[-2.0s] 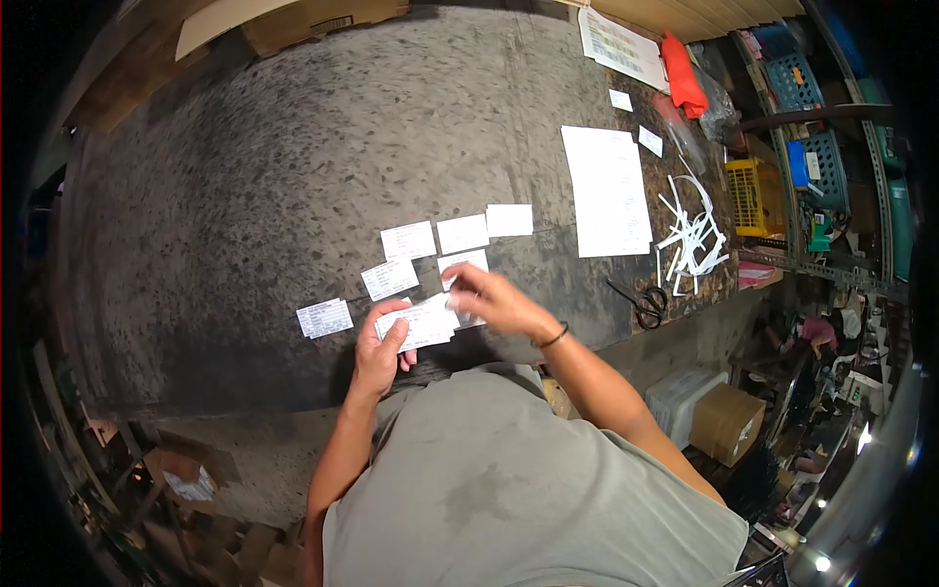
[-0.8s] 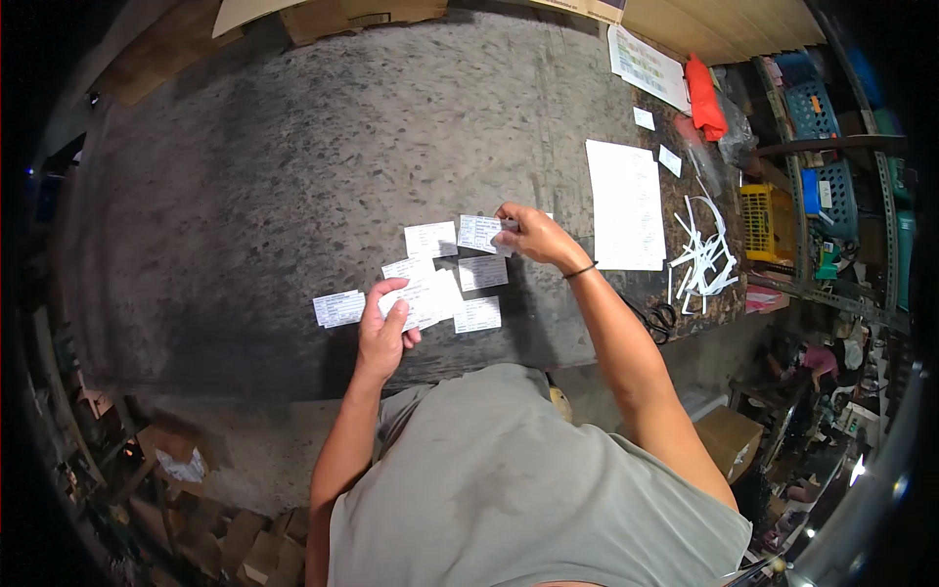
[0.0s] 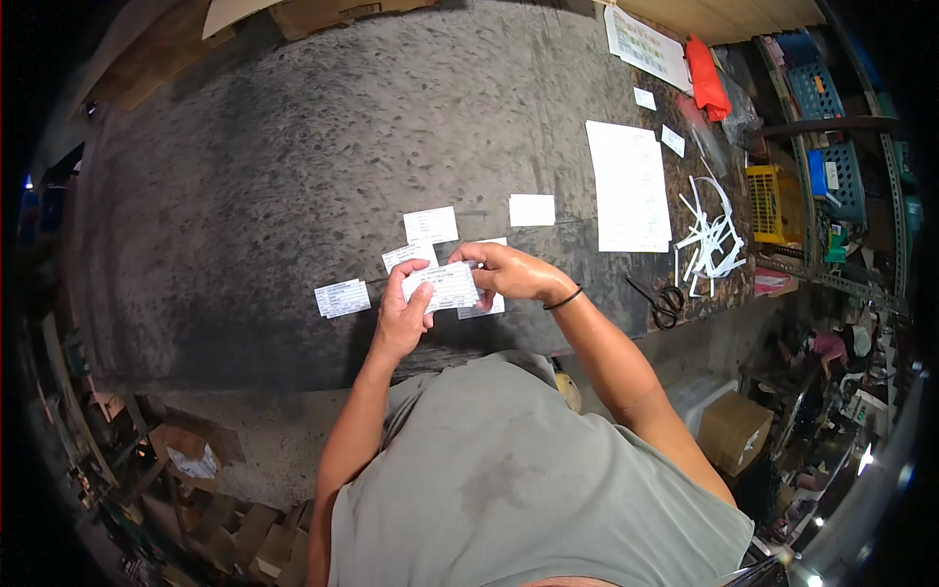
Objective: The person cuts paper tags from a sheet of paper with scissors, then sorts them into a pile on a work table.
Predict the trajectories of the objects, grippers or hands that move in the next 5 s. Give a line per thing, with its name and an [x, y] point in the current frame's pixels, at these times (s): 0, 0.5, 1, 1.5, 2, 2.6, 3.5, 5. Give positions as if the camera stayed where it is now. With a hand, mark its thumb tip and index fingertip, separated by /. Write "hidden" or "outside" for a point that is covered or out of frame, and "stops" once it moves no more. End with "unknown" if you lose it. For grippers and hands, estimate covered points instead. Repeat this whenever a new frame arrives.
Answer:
stack of printed paper tags: [440, 288] [417, 284] [386, 293] [408, 323] [418, 361] [380, 329] [347, 316] [390, 397]
white printed paper tag: [533, 210] [531, 207] [534, 217] [503, 242] [411, 370] hidden hidden hidden
white printed paper tag: [430, 225] [430, 225] [430, 225] [430, 225] [430, 225] [429, 226] [441, 201] [390, 392]
left hand: [430, 285]/[426, 267] [402, 283]/[400, 272] [369, 291]/[365, 281] [387, 325]/[381, 311] [402, 358]/[397, 345] [366, 328]/[362, 319] [329, 320]/[328, 310] [375, 392]/[374, 377]
right hand: [475, 279]/[452, 272] [547, 215]/[552, 191] [542, 230]/[547, 203] [522, 245]/[522, 234] [446, 353]/[431, 349] [457, 230]/[454, 206] [459, 212]/[456, 191] [407, 393]/[392, 371]

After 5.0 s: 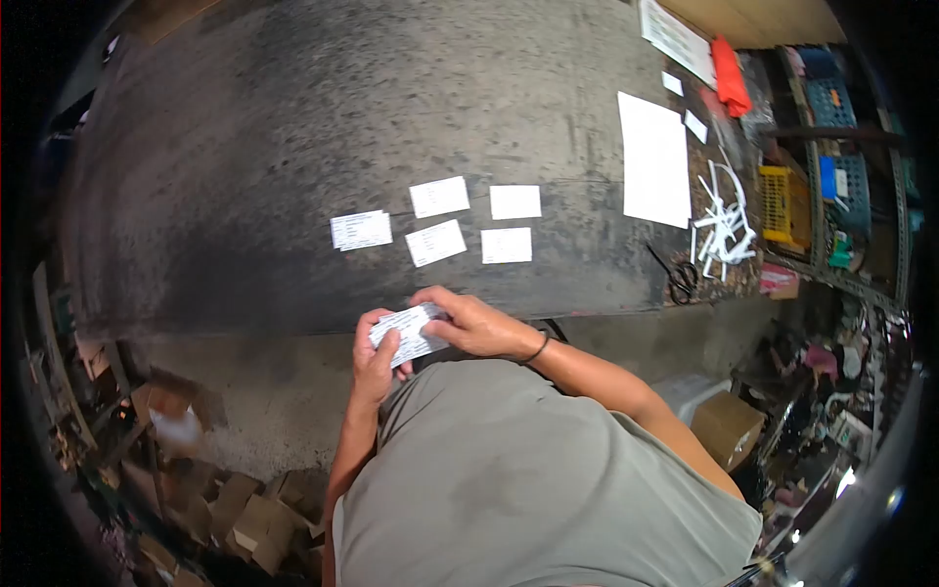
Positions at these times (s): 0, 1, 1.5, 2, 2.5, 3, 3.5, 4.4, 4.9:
stack of printed paper tags: [409, 333] [436, 310] [440, 318] [444, 320] [428, 325] [394, 324] [386, 322] [396, 327] [383, 328]
white printed paper tag: [506, 245] [505, 250] [504, 259] [451, 306] [426, 323] hidden hidden hidden hidden
left hand: [393, 327]/[391, 313] [420, 306]/[412, 294] [425, 315]/[420, 302] [431, 317]/[425, 303] [413, 322]/[409, 302] [380, 329]/[373, 315] [370, 329]/[362, 316] [383, 332]/[369, 314] [367, 336]/[359, 320]
right hand: [431, 327]/[417, 301] [519, 264]/[523, 233] [520, 269]/[523, 249] [485, 302]/[474, 293] [453, 287]/[444, 281] [455, 206]/[455, 177] [455, 190]/[454, 170] [439, 268]/[425, 248] [458, 257]/[455, 231]

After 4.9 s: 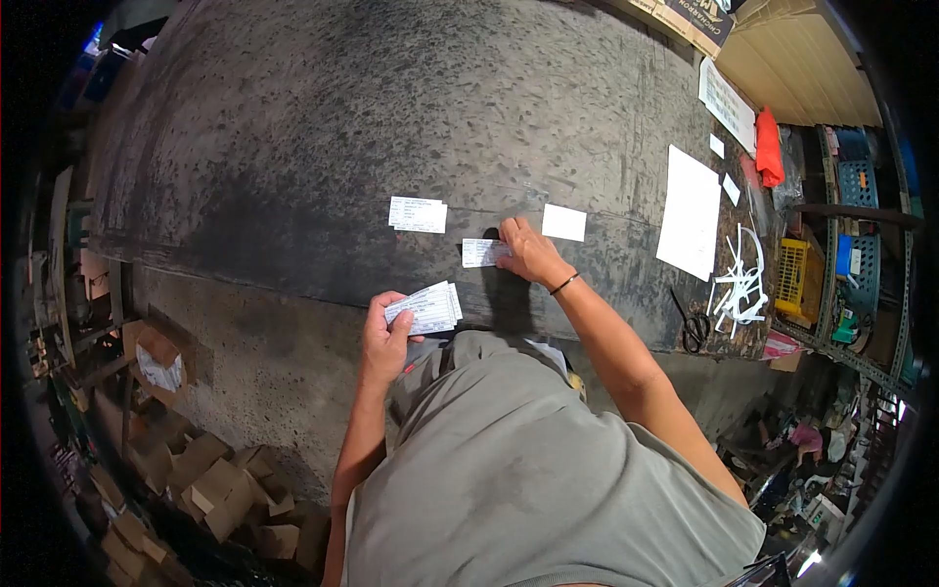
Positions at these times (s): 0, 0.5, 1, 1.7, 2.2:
white printed paper tag: [486, 252] [446, 293] [421, 314] hidden hidden
right hand: [503, 261]/[507, 236] [477, 295]/[467, 285] [456, 301]/[445, 295] [573, 240]/[585, 219] [564, 233]/[566, 229]

